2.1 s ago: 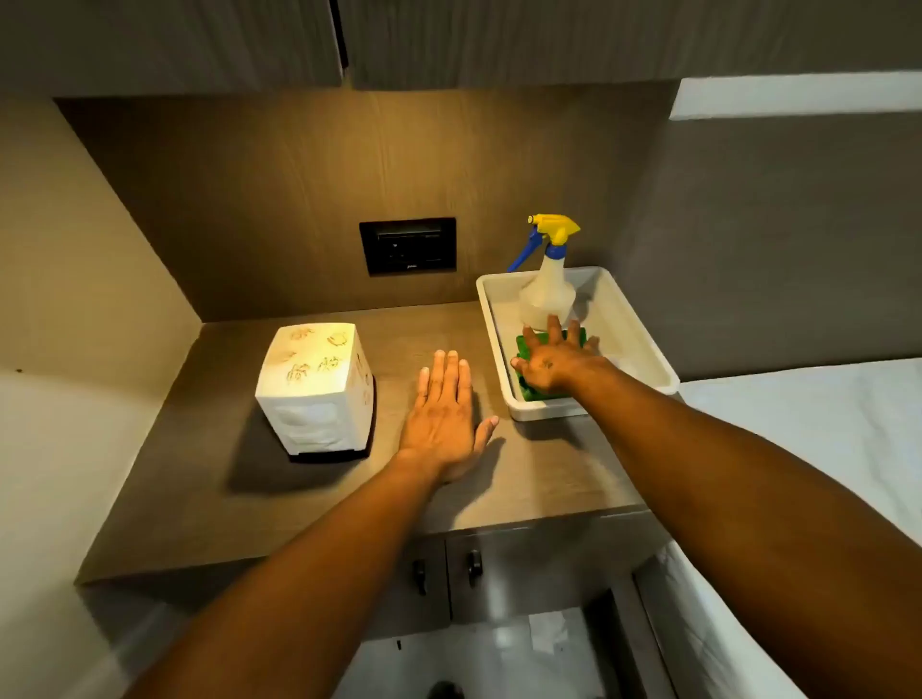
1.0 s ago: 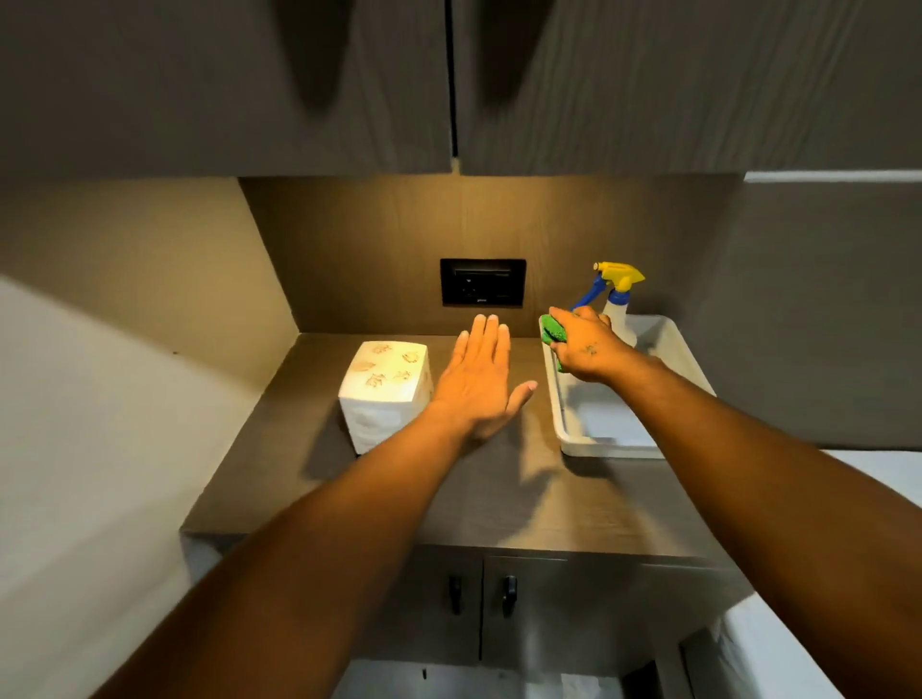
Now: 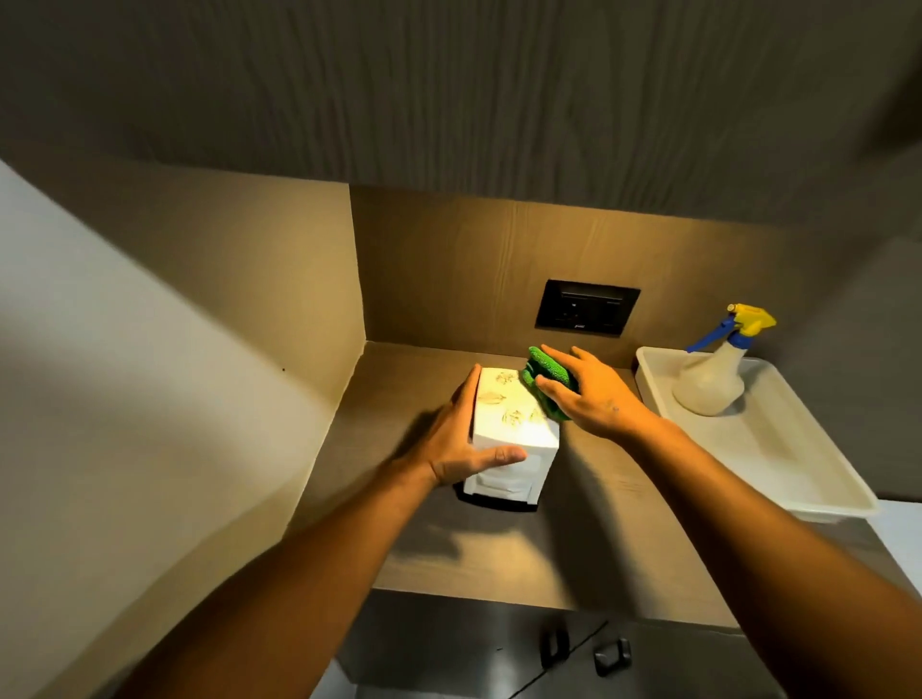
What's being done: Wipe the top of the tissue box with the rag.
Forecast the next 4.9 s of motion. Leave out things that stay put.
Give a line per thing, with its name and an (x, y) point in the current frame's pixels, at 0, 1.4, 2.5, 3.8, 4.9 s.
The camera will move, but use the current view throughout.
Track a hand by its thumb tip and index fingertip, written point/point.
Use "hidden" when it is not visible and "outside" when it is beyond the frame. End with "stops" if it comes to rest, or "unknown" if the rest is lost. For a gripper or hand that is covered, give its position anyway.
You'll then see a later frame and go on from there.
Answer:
green rag: (547, 379) (521, 370) (508, 364) (511, 400) (528, 394)
left hand: (528, 448)/(479, 365) (523, 462)/(487, 376) (523, 464)/(484, 374) (523, 467)/(486, 375) (522, 475)/(484, 376)
right hand: (537, 380)/(542, 342) (509, 379)/(507, 354) (489, 369)/(491, 359) (503, 417)/(494, 407) (513, 391)/(509, 381)

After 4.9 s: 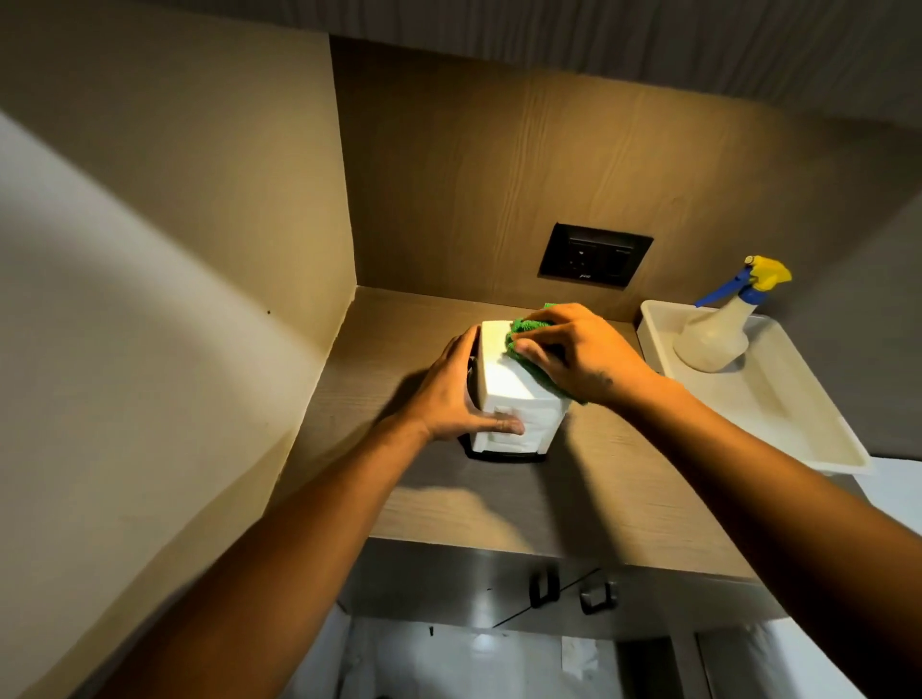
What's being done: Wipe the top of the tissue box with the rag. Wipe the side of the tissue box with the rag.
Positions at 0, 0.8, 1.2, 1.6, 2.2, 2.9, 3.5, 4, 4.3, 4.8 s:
green rag: (533, 346) (599, 367) (615, 419) (587, 396) (556, 358) (563, 371) (556, 381) (558, 384) (557, 402) (559, 354)
left hand: (523, 429)/(485, 326) (517, 430)/(476, 318) (553, 352)/(521, 310) (548, 356)/(522, 312) (553, 358)/(531, 314) (547, 356)/(530, 314) stops
right hand: (517, 343)/(512, 333) (625, 325)/(592, 339) (668, 396)/(617, 383) (612, 379)/(596, 372) (568, 339)/(564, 336) (579, 340)/(549, 355) (574, 359)/(553, 384) (573, 359)/(544, 377) (579, 382)/(553, 390) (564, 329)/(550, 336)

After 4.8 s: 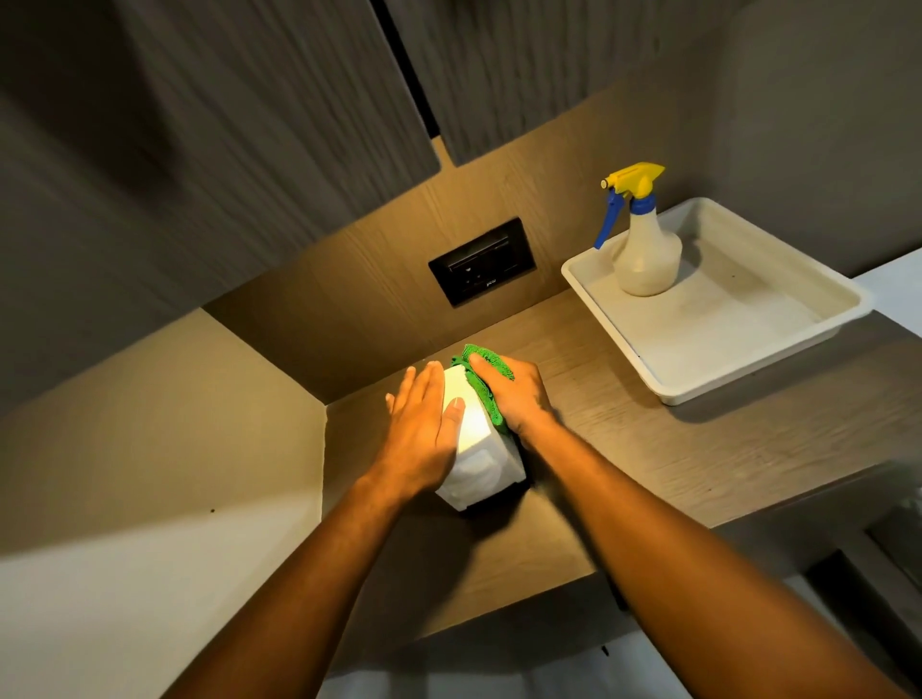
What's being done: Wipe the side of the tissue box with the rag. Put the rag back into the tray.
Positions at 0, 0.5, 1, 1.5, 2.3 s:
green rag: (484, 382) (496, 394) (506, 408) (501, 390) (669, 335)
left hand: (456, 400)/(437, 363) (458, 400)/(438, 363) (457, 399)/(437, 362) (456, 395)/(435, 360) (632, 424)/(580, 391)
right hand: (471, 360)/(469, 370) (484, 370)/(483, 384) (496, 386)/(495, 394) (494, 365)/(493, 374) (632, 352)/(659, 321)

